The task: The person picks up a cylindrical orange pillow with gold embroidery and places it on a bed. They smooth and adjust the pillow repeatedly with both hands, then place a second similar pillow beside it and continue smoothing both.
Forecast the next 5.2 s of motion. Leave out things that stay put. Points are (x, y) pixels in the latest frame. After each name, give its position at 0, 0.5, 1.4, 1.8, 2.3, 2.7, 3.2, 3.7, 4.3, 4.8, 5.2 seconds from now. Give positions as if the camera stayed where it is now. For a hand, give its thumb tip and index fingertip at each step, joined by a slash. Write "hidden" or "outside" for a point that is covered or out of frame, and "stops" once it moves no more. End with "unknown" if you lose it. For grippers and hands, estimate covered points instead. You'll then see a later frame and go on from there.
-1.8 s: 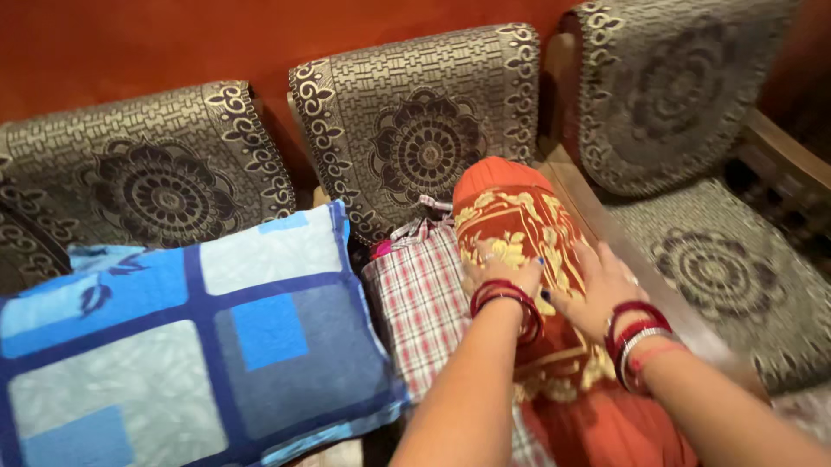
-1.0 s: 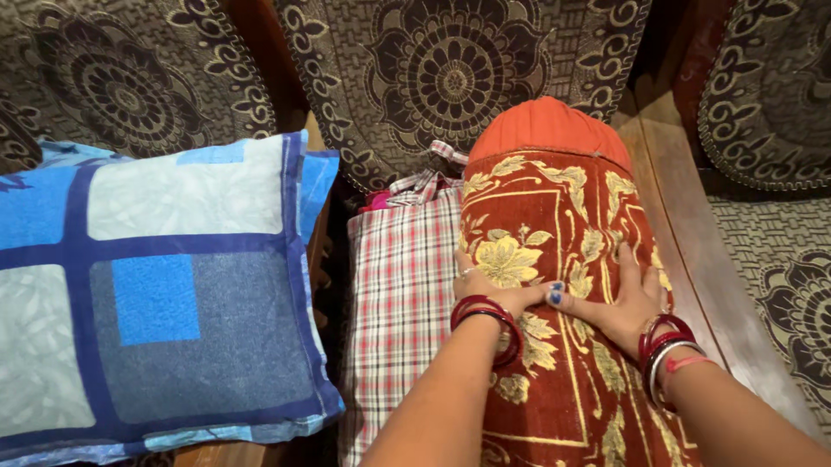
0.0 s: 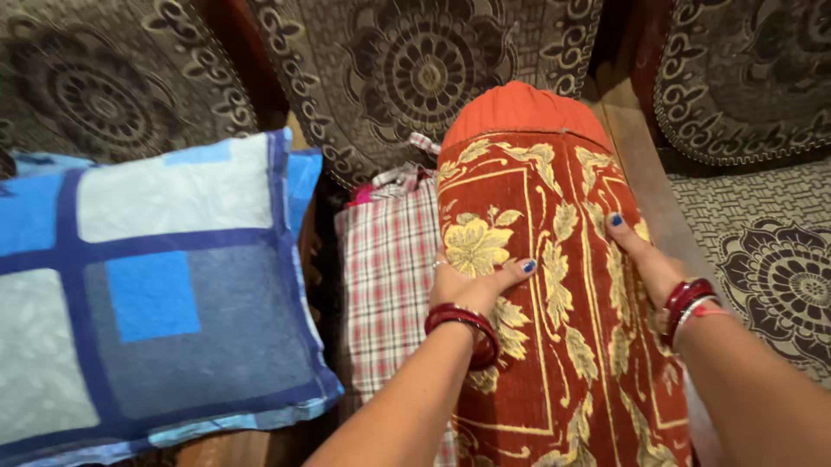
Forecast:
left hand: (533, 266)/(483, 239) (532, 234)/(461, 212) outside/(784, 303) unknown
right hand: (613, 223)/(625, 251) (644, 198)/(661, 236) unknown

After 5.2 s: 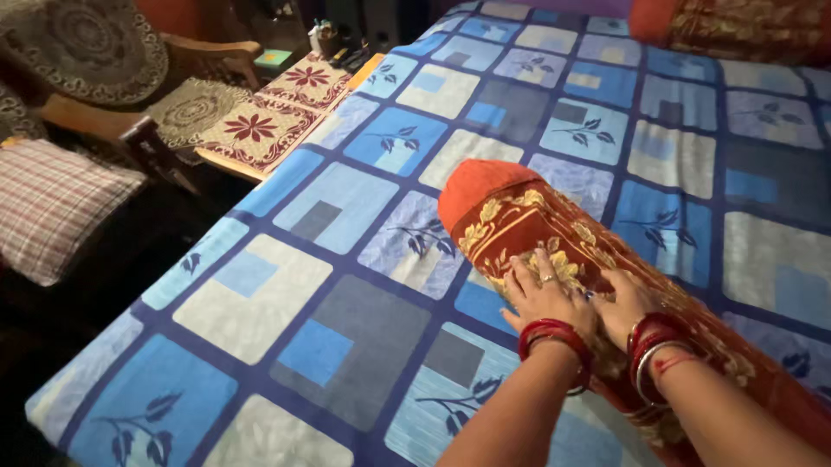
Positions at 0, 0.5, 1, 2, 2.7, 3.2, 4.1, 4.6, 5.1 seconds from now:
orange bolster pillow with gold embroidery: (604, 311) (591, 327) (590, 349) (573, 394) (595, 368) (564, 335) (561, 324) (560, 320) (570, 350)
left hand: (576, 290)/(533, 248) (586, 297)/(582, 258) (577, 257)/(551, 218) (468, 250)/(461, 239) (426, 290)/(395, 280) (421, 282)/(420, 295) (434, 278)/(437, 301) (463, 281)/(459, 257) (494, 296)/(475, 261)
right hand: (592, 295)/(601, 269) (594, 300)/(595, 266) (600, 300)/(618, 269) (536, 292)/(557, 274) (456, 315)/(457, 264) (457, 290)/(473, 254) (462, 272)/(479, 248) (497, 267)/(504, 233) (551, 306)/(578, 269)

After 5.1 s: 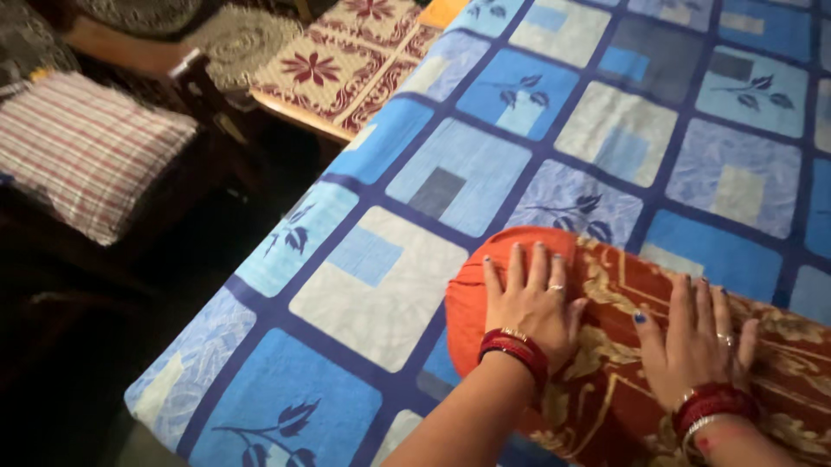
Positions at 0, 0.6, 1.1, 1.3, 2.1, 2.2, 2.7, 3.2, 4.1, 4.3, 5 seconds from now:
orange bolster pillow with gold embroidery: (675, 376) (579, 312) (547, 287) (538, 283) (536, 322) (538, 330) (464, 389) (510, 313) (473, 316) (475, 314) (492, 369)
left hand: (580, 301)/(552, 252) (654, 330)/(624, 264) (682, 385)/(656, 263) (737, 418)/(731, 284) outside/(725, 305) (740, 458)/(712, 285) outside outside outside outside unknown
right hand: (641, 312)/(682, 269) (682, 333)/(719, 291) (690, 338)/(789, 323) (693, 344)/(774, 317) (809, 324)/(784, 350) outside/(830, 318) outside outside outside outside outside

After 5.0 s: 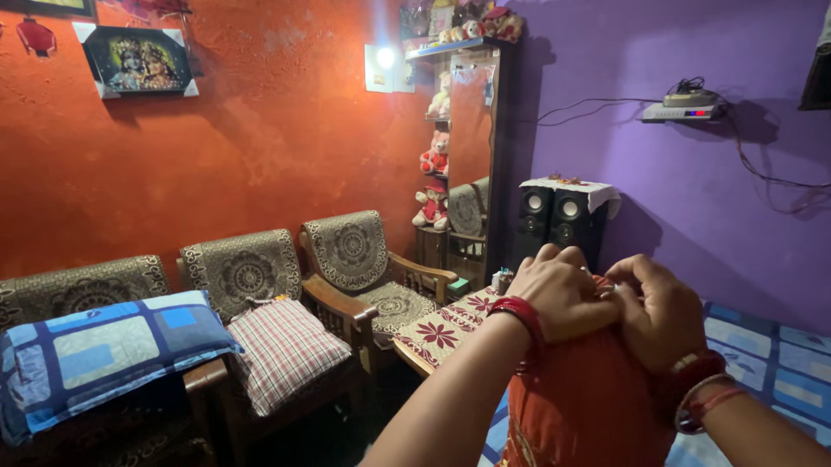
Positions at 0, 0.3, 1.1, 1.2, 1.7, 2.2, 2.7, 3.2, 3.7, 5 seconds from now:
orange bolster pillow with gold embroidery: (584, 444) (580, 451) (572, 439) (575, 440) (555, 456) outside (561, 463) (557, 463) outside outside
left hand: (612, 307)/(590, 301) (596, 296)/(610, 244) (570, 279)/(571, 270) (574, 288)/(579, 277) (579, 289)/(555, 291) (542, 294)/(527, 281) (548, 248)/(542, 248) (546, 279)/(527, 274) (531, 264)/(517, 255) (560, 290)/(542, 274)
right hand: (617, 281)/(617, 271) (608, 281)/(617, 259) (579, 274)/(587, 273) (586, 273)/(594, 272) (587, 273)/(583, 272) (560, 275)/(568, 280) (545, 294)/(555, 268) (578, 286)/(580, 277) (523, 294)/(535, 273) (581, 295)/(573, 285)

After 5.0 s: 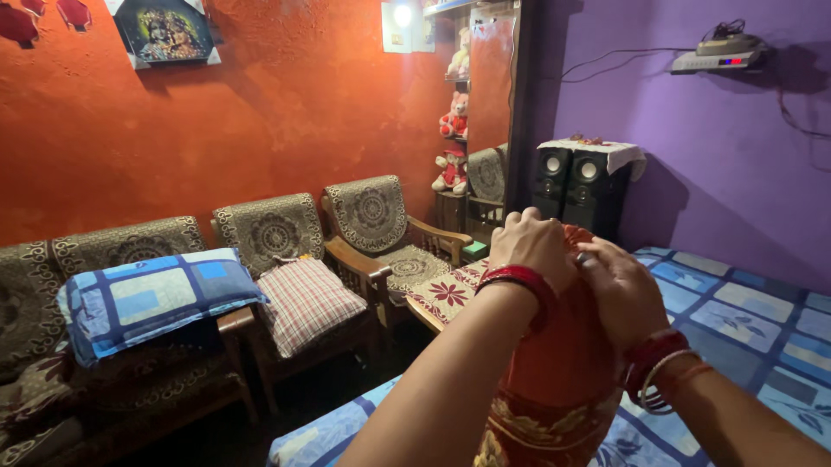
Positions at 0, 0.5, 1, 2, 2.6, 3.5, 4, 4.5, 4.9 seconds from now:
orange bolster pillow with gold embroidery: (545, 431) (545, 412) (555, 402) (552, 434) (548, 419) (610, 450) (596, 409) (599, 460) outside
left hand: (570, 257)/(552, 240) (588, 249)/(582, 239) (578, 236)/(573, 219) (559, 242)/(562, 229) (595, 177)/(601, 173) (564, 370)/(556, 345) (562, 380)/(555, 351) (557, 377)/(537, 351) (587, 399)/(566, 371)
right hand: (593, 263)/(585, 253) (613, 245)/(614, 241) (581, 237)/(581, 229) (622, 332)/(619, 282) (687, 275)/(687, 269) (621, 385)/(619, 358) (580, 409)/(592, 375) (629, 433)/(655, 414) (645, 448)/(674, 433)

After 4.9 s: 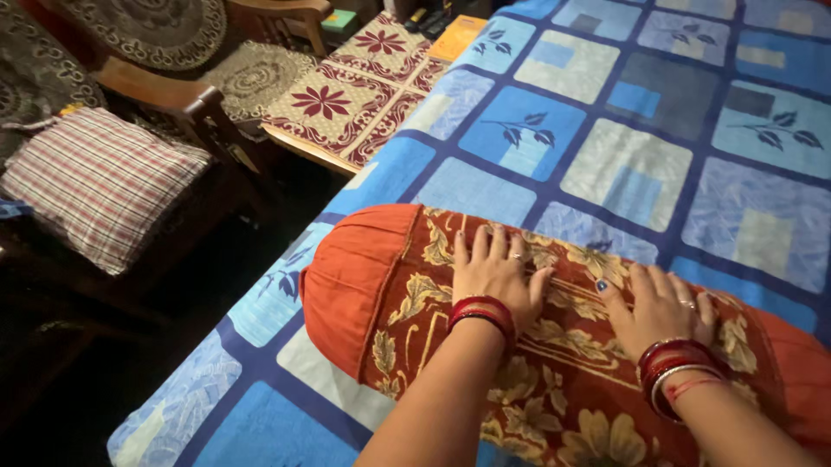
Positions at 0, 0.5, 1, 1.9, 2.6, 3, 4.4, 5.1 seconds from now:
orange bolster pillow with gold embroidery: (565, 357) (575, 315) (598, 323) (579, 381) (657, 327) (654, 327) (619, 396) (619, 378)
left hand: (550, 274)/(514, 234) (545, 275)/(515, 230) (587, 292)/(567, 245) (561, 268)/(556, 265) (630, 273)/(615, 251) (645, 272)/(632, 243) (570, 314)/(527, 267) (791, 389)/(749, 324)
right hand: (609, 295)/(639, 265) (597, 334)/(613, 284) (603, 304)/(621, 260) (617, 289)/(647, 317) (701, 292)/(710, 297) (689, 285)/(693, 264) (668, 367)/(711, 331) (816, 408)/outside

